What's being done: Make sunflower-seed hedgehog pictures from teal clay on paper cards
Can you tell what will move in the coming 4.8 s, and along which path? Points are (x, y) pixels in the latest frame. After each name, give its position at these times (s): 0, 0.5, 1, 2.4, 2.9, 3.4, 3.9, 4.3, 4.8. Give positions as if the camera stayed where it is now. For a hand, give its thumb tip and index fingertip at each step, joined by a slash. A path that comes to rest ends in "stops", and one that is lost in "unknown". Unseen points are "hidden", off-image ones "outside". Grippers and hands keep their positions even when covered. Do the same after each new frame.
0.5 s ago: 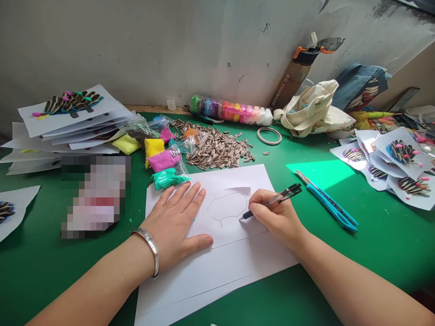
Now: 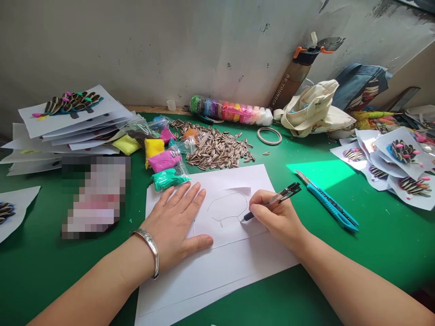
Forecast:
black pen: (272, 202) (272, 200) (272, 201) (248, 222) (242, 226) (242, 226) (241, 226) (243, 222) (245, 224)
right hand: (253, 208)/(255, 216) (253, 204)/(254, 212) (252, 205)/(254, 214) (221, 213)/(215, 217) (220, 217)/(215, 222) (220, 216)/(215, 221) (217, 221)/(212, 224) (220, 216)/(215, 221) (221, 217)/(215, 221)

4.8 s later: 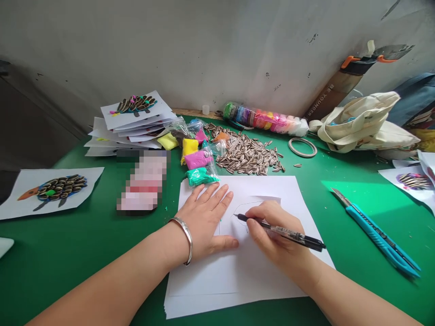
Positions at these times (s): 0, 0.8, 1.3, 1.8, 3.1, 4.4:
black pen: (280, 231) (273, 228) (272, 229) (274, 228) (279, 223) (291, 204)
right hand: (253, 220)/(246, 222) (250, 221)/(247, 224) (249, 223)/(244, 226) (252, 223)/(248, 228) (256, 218)/(253, 225) (267, 200)/(265, 207)

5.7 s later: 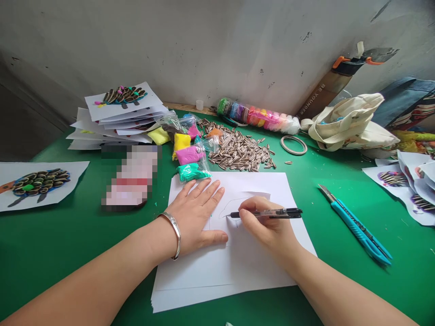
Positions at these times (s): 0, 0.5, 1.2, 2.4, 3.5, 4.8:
black pen: (265, 214) (265, 213) (286, 191) (286, 188) (288, 177) (292, 185)
right hand: (245, 213)/(242, 220) (246, 210)/(244, 219) (263, 187)/(261, 191) (299, 188)/(279, 169) (284, 181)/(277, 167) (258, 190)/(246, 190)

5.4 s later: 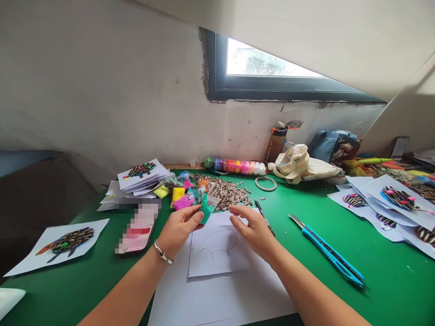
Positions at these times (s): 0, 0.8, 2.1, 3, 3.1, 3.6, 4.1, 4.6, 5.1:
teal clay in plastic bag: (206, 209) (210, 225) (212, 227) (213, 233) (214, 233) (213, 232) (211, 226) stops
left hand: (204, 212)/(204, 206) (215, 229)/(218, 233) (211, 229)/(214, 239) (213, 233)/(205, 253) (212, 232)/(205, 253) (211, 230)/(206, 251) (212, 229)/(216, 235) (213, 227)/(215, 229) (213, 225)/(215, 230)
right hand: (232, 216)/(228, 208) (212, 232)/(214, 231) (215, 229)/(216, 232) (216, 234)/(231, 241) (215, 233)/(228, 241) (214, 233)/(225, 242) (222, 228)/(223, 223) (224, 225)/(224, 229) (223, 230)/(220, 234)

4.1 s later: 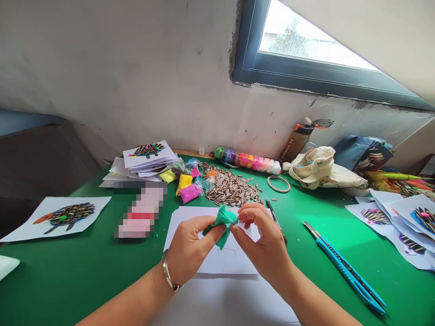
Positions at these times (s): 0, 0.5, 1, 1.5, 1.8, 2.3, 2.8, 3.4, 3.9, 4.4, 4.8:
teal clay in plastic bag: (224, 223) (221, 222) (221, 224) (219, 228) (218, 228) (219, 228) (217, 231) (215, 232) (215, 233) (217, 236) (217, 237)
left hand: (226, 227)/(228, 233) (225, 225)/(227, 226) (228, 223)/(227, 228) (221, 216)/(221, 240) (220, 215)/(222, 236) (219, 218)/(218, 231) (223, 218)/(228, 217) (222, 216)/(230, 218) (218, 211)/(222, 212) (222, 214)/(225, 223) (223, 214)/(223, 233)
right hand: (236, 228)/(239, 222) (238, 225)/(240, 230) (238, 230)/(235, 235) (239, 231)/(238, 237) (236, 234)/(234, 240) (234, 236)/(233, 231) (233, 231)/(226, 218) (230, 233)/(219, 218) (226, 236)/(217, 223) (225, 241)/(224, 236) (222, 239)/(218, 232)

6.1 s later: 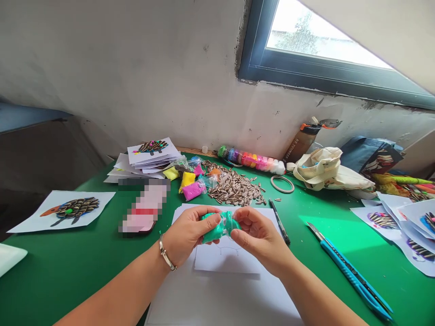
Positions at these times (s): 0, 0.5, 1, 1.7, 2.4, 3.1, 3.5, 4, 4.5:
teal clay in plastic bag: (220, 226) (220, 225) (221, 226) (224, 225) (224, 234) (225, 231) (225, 238) (225, 230) (223, 234)
left hand: (225, 213)/(224, 214) (226, 214)/(224, 213) (227, 216)/(231, 212) (227, 214)/(233, 212) (229, 219)/(232, 223) (231, 221)/(235, 220) (232, 222)/(231, 227) (230, 219)/(228, 220) (229, 222)/(228, 225)
right hand: (232, 231)/(234, 223) (231, 227)/(228, 216) (232, 227)/(226, 213) (237, 223)/(232, 210) (228, 234)/(226, 230) (236, 226)/(232, 215) (228, 239)/(225, 234) (238, 230)/(238, 225) (233, 240)/(225, 232)

